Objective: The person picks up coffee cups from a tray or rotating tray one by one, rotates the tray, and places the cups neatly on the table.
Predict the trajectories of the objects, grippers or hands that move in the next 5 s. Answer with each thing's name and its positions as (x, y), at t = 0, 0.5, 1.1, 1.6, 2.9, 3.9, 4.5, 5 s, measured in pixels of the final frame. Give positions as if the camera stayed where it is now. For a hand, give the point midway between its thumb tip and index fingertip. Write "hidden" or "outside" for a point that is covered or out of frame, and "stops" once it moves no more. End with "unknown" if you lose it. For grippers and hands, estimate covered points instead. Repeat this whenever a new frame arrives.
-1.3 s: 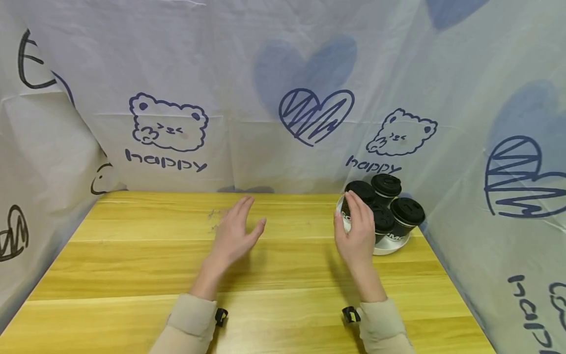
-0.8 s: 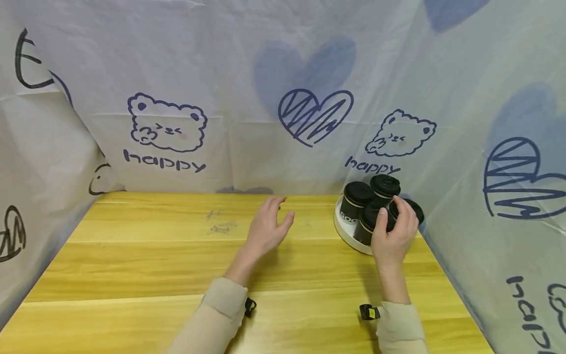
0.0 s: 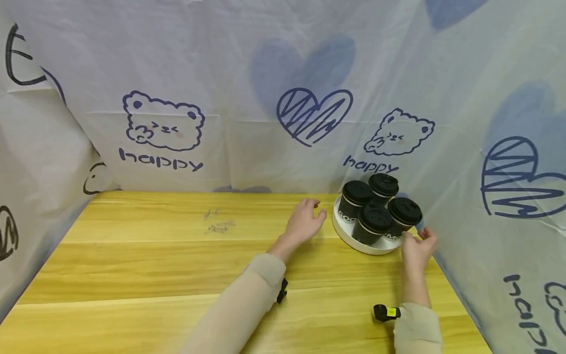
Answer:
round white tray: (371, 226) (370, 225) (371, 226) (368, 227) (325, 220) (277, 224) (257, 225) (257, 226)
black lidded coffee cup: (402, 217) (400, 216) (399, 215) (397, 215) (351, 208) (304, 205) (284, 205) (285, 204)
black lidded coffee cup: (382, 189) (382, 189) (381, 188) (378, 188) (330, 182) (280, 182) (260, 183) (260, 184)
black lidded coffee cup: (354, 201) (353, 200) (354, 199) (351, 200) (306, 199) (256, 203) (234, 205) (234, 206)
black lidded coffee cup: (371, 224) (371, 223) (371, 223) (368, 224) (327, 220) (280, 224) (258, 227) (259, 228)
left hand: (318, 204) (332, 214) (334, 218) (332, 219) (293, 219) (249, 227) (226, 227) (223, 223)
right hand: (408, 227) (396, 234) (391, 237) (388, 238) (347, 227) (305, 224) (284, 225) (293, 207)

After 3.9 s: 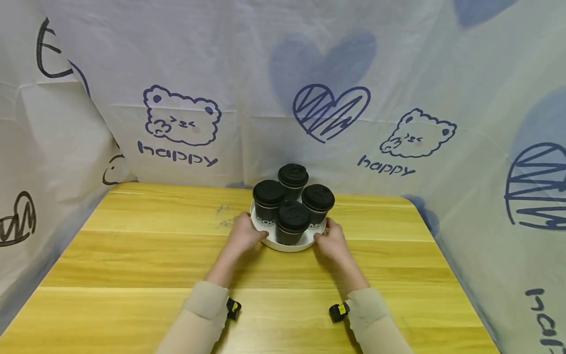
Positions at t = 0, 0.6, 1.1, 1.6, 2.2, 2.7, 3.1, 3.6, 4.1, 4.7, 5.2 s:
round white tray: (288, 223) (269, 223) stops
black lidded coffee cup: (317, 205) (297, 204) (297, 204) (296, 203) (295, 205) (296, 205) (295, 204) (296, 202) (298, 200) (304, 197) (312, 194)
black lidded coffee cup: (293, 181) (273, 181) stops
black lidded coffee cup: (268, 201) (246, 202) stops
black lidded coffee cup: (292, 223) (270, 225) stops
left hand: (260, 224) (238, 224) (235, 220) (233, 215) stops
right hand: (317, 224) (295, 224) (305, 206) (298, 203) (293, 206) (292, 206) (292, 206) (293, 204) (294, 201) (300, 197) (308, 194)

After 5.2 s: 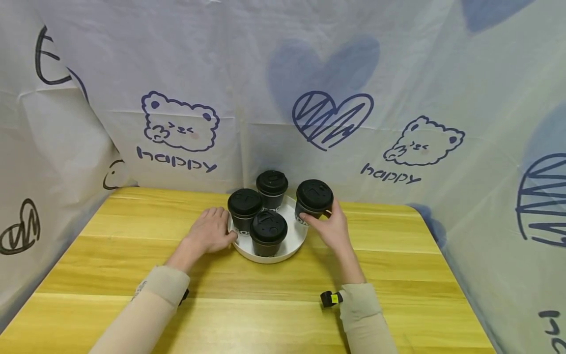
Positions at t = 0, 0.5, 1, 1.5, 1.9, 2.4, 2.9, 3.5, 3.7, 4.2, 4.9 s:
black lidded coffee cup: (312, 202) (323, 200) (336, 199) (350, 201) (363, 203) (375, 206) (388, 214) (398, 224) stops
right hand: (308, 202) (317, 201) (329, 201) (343, 203) (355, 205) (367, 208) (381, 214) (391, 223) (392, 224) (400, 211) (368, 196)

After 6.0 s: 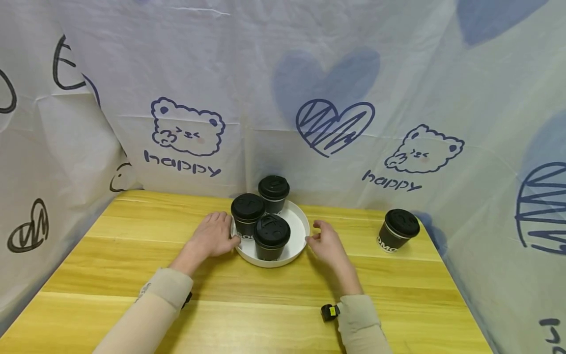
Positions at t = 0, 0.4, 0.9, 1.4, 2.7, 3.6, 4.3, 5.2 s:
black lidded coffee cup: (273, 194) (273, 194) (274, 193) (276, 194) (281, 197) (284, 198) (286, 199) (291, 202)
black lidded coffee cup: (248, 214) (248, 214) (247, 213) (247, 212) (250, 206) (251, 203) (252, 201) (256, 198)
black lidded coffee cup: (272, 237) (272, 237) (272, 237) (269, 237) (261, 236) (258, 234) (255, 234) (249, 230)

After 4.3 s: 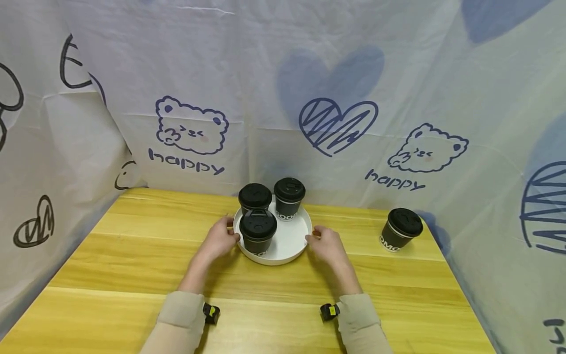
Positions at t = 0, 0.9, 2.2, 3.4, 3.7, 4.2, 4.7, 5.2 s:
black lidded coffee cup: (289, 198) (294, 201) (297, 204) (299, 209) (300, 210) (300, 212) (301, 216) (301, 219)
black lidded coffee cup: (255, 200) (259, 197) (262, 196) (267, 197) (269, 196) (270, 196) (274, 196) (276, 197)
black lidded coffee cup: (258, 232) (252, 228) (249, 224) (247, 219) (246, 218) (245, 216) (245, 212) (247, 209)

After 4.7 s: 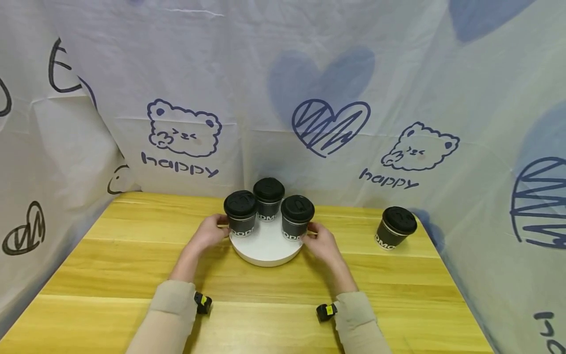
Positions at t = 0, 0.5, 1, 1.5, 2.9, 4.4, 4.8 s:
black lidded coffee cup: (296, 216) (297, 219) (297, 220) (297, 221) (295, 221) (306, 210) (317, 209)
right hand: (301, 228) (300, 233) (298, 233) (299, 218) (294, 221) (304, 213) (313, 211)

